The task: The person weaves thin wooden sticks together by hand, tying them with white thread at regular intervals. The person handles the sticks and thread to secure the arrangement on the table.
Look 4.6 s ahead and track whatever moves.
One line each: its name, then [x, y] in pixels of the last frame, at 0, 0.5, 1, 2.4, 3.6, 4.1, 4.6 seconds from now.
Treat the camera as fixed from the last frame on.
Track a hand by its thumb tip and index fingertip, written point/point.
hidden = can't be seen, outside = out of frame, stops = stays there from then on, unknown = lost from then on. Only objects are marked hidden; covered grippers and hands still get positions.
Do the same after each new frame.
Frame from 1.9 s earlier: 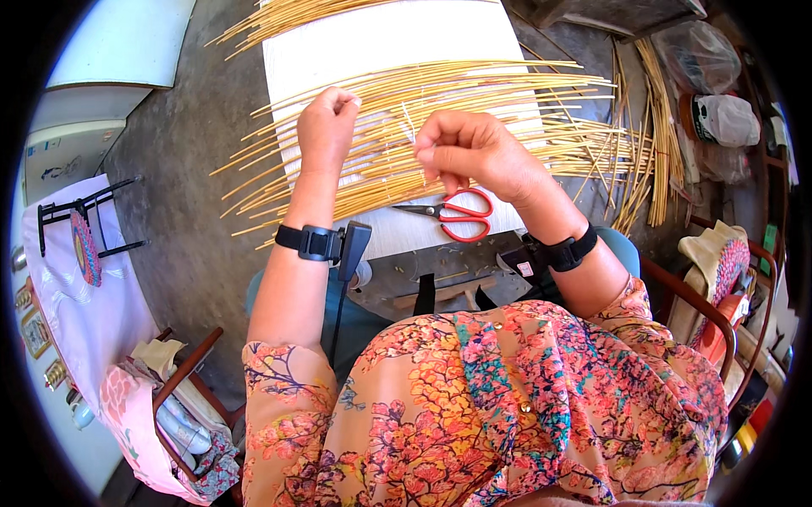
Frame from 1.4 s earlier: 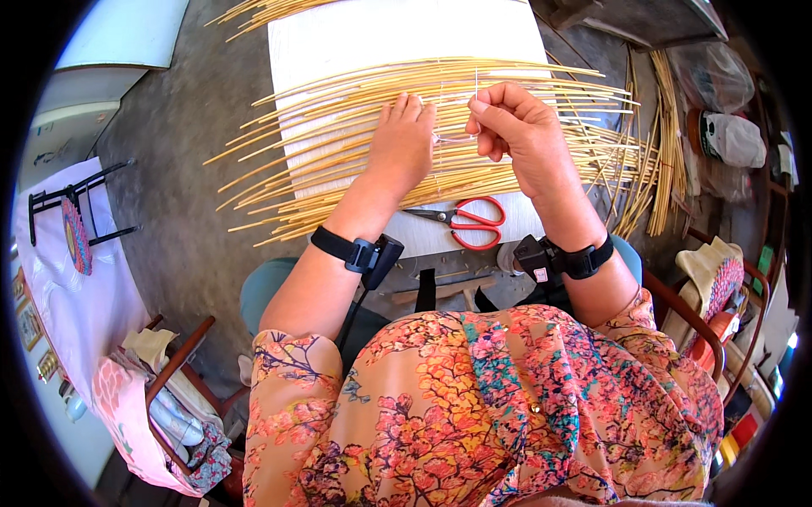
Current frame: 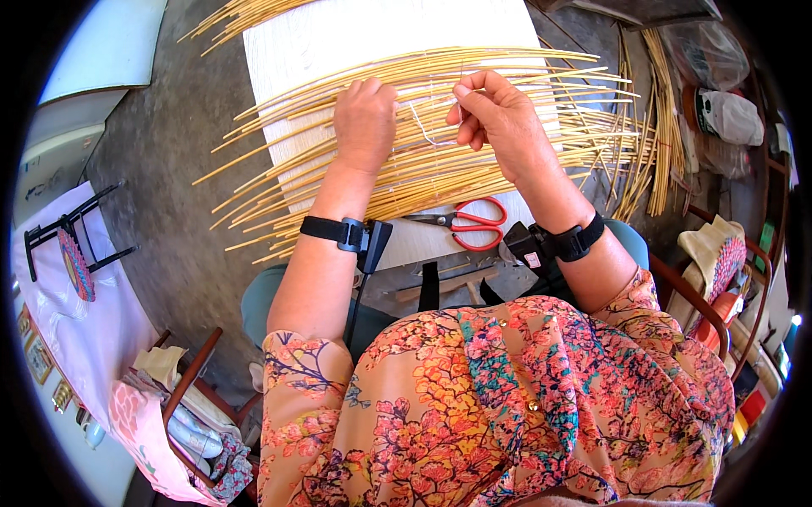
bunch of thin wooden sticks: [425, 134] [420, 134] [421, 131] [410, 129] [407, 129] stops
needle with white thread: [425, 134] [425, 135] [426, 130] [412, 116] [410, 116] [407, 110] [408, 109]
right hand: [460, 88]/[456, 94] [458, 83]/[452, 90] [439, 98]/[438, 103] [419, 123]/[419, 124] stops

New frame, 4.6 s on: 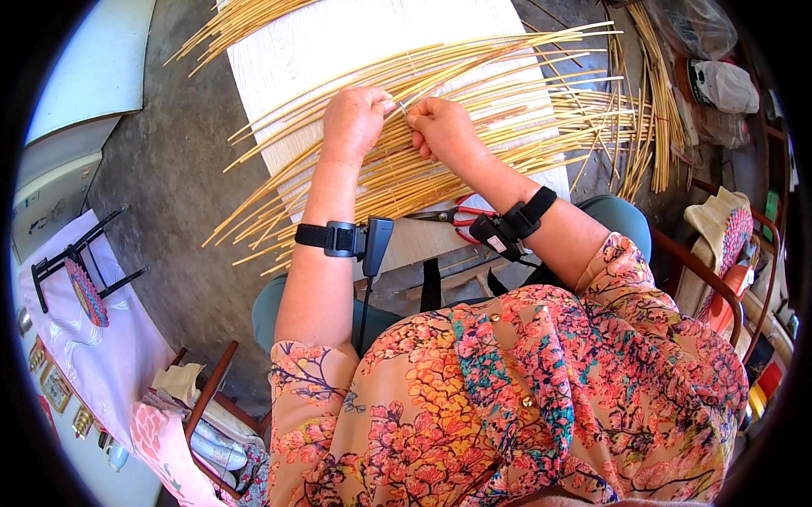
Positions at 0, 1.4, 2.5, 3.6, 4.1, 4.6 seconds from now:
bunch of thin wooden sticks: [396, 133] [408, 137] [416, 131] [413, 127] [402, 130] [403, 129]
needle with white thread: [401, 108] [422, 118] [478, 43] [416, 101] [399, 95] [397, 92]
left hand: [394, 106]/[390, 104] [398, 108]/[396, 105] [391, 103]/[392, 99] [386, 104]/[384, 110] [382, 94]/[379, 103] [382, 101]/[380, 108]
right hand: [411, 118]/[410, 124] [407, 72]/[411, 68] outside [437, 74]/[434, 70] [413, 91]/[408, 87] [402, 89]/[402, 81]

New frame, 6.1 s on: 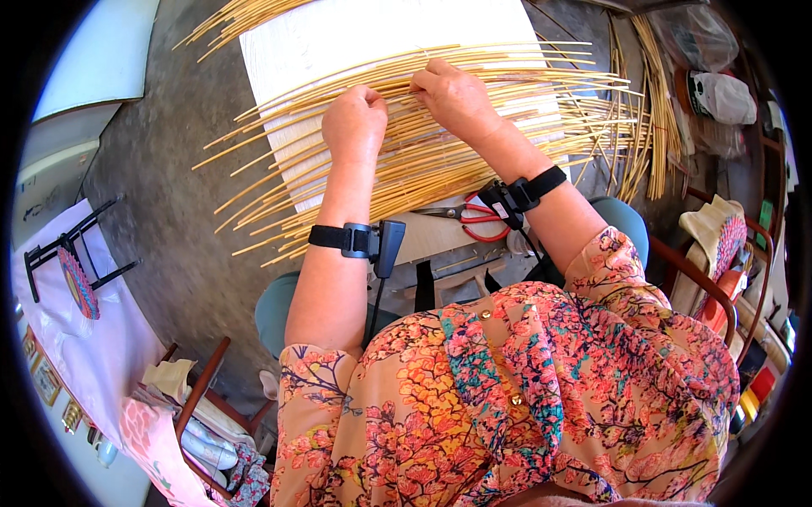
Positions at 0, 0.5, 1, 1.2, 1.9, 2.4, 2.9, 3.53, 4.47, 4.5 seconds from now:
bunch of thin wooden sticks: [406, 131] [406, 130] [409, 127] [408, 127] [408, 129] [413, 126] [411, 128] [417, 125] [424, 125] [424, 125]
needle with white thread: [406, 95] [404, 95] [407, 93] [406, 93] [399, 97] [399, 86] [418, 70] [428, 65] [462, 50] [462, 52]
left hand: [379, 100]/[378, 103] [378, 97]/[375, 98] [385, 96]/[381, 98] [382, 98]/[378, 100] [385, 96]/[384, 94] [402, 94]/[397, 93] [390, 103]/[382, 107] [400, 96]/[404, 83] [407, 93]/[407, 90] [406, 93]/[408, 90]
right hand: [419, 90]/[418, 86] [421, 89]/[417, 86] [419, 90]/[418, 87] [420, 90]/[417, 89] [409, 96]/[406, 93] [406, 84]/[404, 80] [424, 59]/[420, 61] [431, 53]/[428, 56] [489, 21]/[483, 24] [491, 24]/[486, 27]

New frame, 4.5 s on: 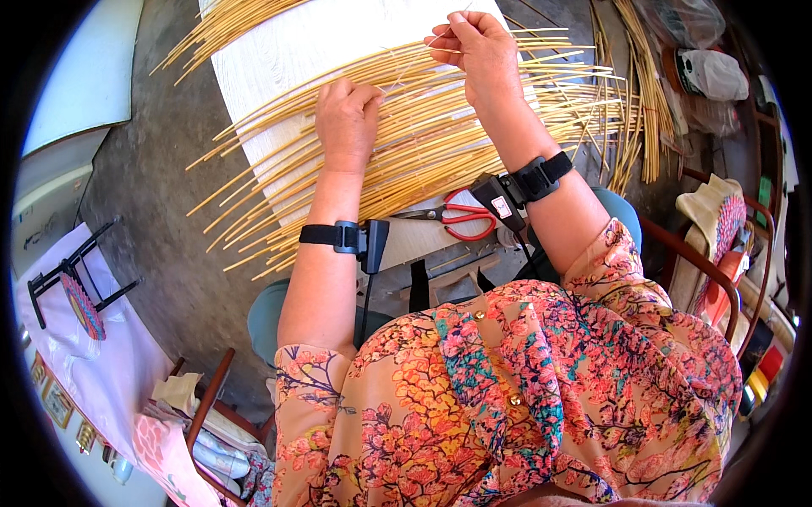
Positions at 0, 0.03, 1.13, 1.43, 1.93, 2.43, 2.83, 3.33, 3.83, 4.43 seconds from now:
needle with white thread: [429, 48] [430, 49] [472, 50] [478, 49] [467, 54] [494, 26] [460, 41] [413, 88] [396, 108] [388, 110]
left hand: [379, 97]/[378, 94] [378, 97]/[379, 93] [367, 103]/[380, 97] [365, 105]/[380, 98] [366, 103]/[376, 93] [367, 110]/[381, 101] [366, 109]/[378, 103] [362, 97]/[360, 91] [365, 103]/[363, 98] [364, 105]/[362, 102]
right hand: [453, 15]/[448, 19] [456, 17]/[453, 21] [532, 25]/[522, 28] [540, 25]/[529, 27] [525, 28]/[515, 29] [545, 7]/[537, 6] outside [429, 56]/[424, 68] [402, 114]/[401, 118] [397, 119]/[398, 122]

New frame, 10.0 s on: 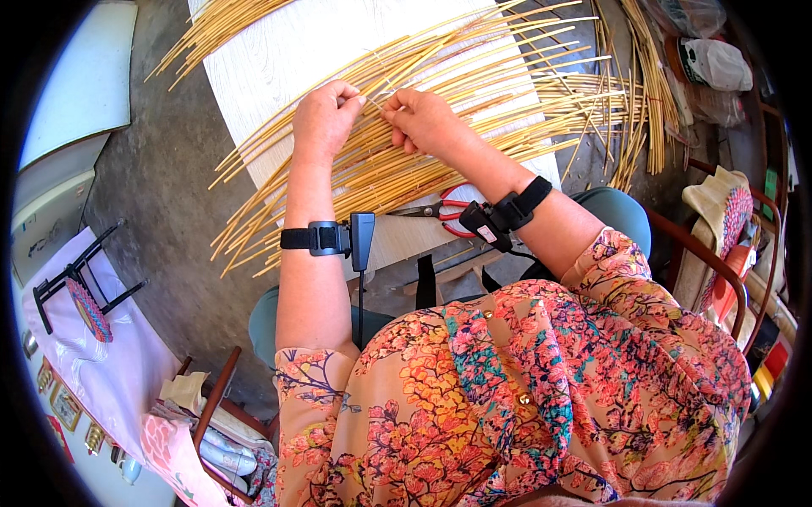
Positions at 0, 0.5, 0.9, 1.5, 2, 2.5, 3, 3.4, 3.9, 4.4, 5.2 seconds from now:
bunch of thin wooden sticks: [378, 131] [375, 131] [374, 132] [373, 135] [391, 130] [387, 137] [393, 132] [394, 126] [401, 127] [396, 127] [373, 132]
needle with white thread: [374, 104] [375, 109] [374, 108] [374, 107] [397, 106] [398, 120] [389, 88] [414, 40] [404, 66] [385, 105] [366, 96]
right hand: [384, 114]/[385, 120] [382, 117]/[384, 122] [381, 116]/[381, 120] [379, 110]/[382, 120] [394, 70]/[396, 70] [374, 92]/[378, 84] [405, 16]/[404, 23] outside outside [400, 71]/[401, 67] [378, 90]/[379, 84]

